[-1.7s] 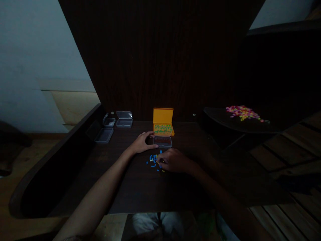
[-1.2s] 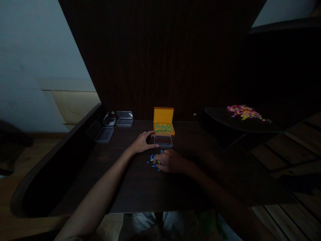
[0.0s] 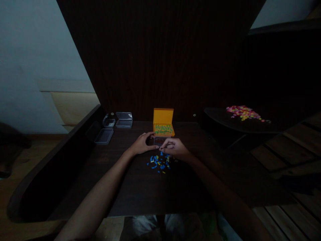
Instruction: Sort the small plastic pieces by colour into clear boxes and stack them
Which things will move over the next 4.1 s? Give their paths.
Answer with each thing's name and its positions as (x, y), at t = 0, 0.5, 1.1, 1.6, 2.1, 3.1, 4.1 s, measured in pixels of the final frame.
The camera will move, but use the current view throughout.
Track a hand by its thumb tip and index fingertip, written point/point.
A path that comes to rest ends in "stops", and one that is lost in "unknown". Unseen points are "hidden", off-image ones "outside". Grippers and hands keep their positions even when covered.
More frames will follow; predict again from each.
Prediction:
small dark plastic piece: (160, 149) (162, 140) hidden hidden hidden hidden hidden
right hand: (161, 151)/(162, 150) (163, 142)/(160, 141) (162, 145)/(158, 146) (161, 146)/(157, 147) (161, 142)/(155, 144) stops

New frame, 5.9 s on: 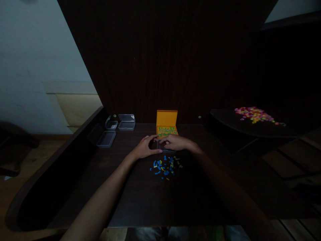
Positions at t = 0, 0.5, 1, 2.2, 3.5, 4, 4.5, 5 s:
right hand: (165, 147)/(159, 148) (166, 147)/(160, 147) (165, 150)/(162, 150) (166, 148)/(158, 151) (164, 147)/(158, 148) (166, 145)/(158, 146) (168, 147)/(161, 150) (176, 147)/(168, 150)

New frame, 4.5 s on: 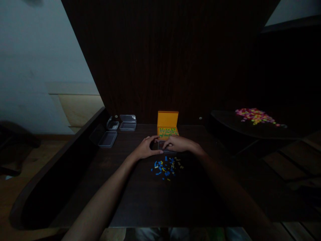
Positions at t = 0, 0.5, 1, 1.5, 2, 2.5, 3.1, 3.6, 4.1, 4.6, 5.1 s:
small dark plastic piece: hidden hidden hidden hidden hidden hidden (169, 171) (169, 170) (169, 170) (173, 149) (171, 148)
right hand: (169, 148)/(162, 151) (176, 148)/(169, 151) (178, 149)/(170, 151) (178, 148)/(172, 150) (181, 152)/(175, 150) (174, 173)/(173, 171) (172, 174)/(168, 171) (172, 173)/(169, 171) (171, 174)/(169, 171) (175, 150)/(174, 152) (173, 148)/(171, 151)

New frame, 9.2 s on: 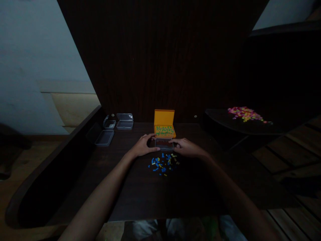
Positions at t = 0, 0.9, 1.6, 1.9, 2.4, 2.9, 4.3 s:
small dark plastic piece: hidden hidden hidden hidden (160, 167) (159, 169) (168, 140)
right hand: (174, 149)/(168, 144) (171, 171)/(167, 166) (167, 171)/(163, 169) (163, 169)/(160, 166) (161, 170)/(160, 168) (161, 172)/(159, 169) (167, 141)/(169, 140)

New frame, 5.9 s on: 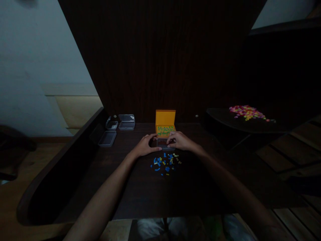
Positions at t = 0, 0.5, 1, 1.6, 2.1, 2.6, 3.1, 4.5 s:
right hand: (168, 146)/(167, 145) (172, 147)/(167, 146) (174, 148)/(167, 148) (176, 147)/(168, 147) (174, 145)/(168, 145) (171, 144)/(165, 144) (174, 146)/(169, 146) (156, 167)/(155, 165)

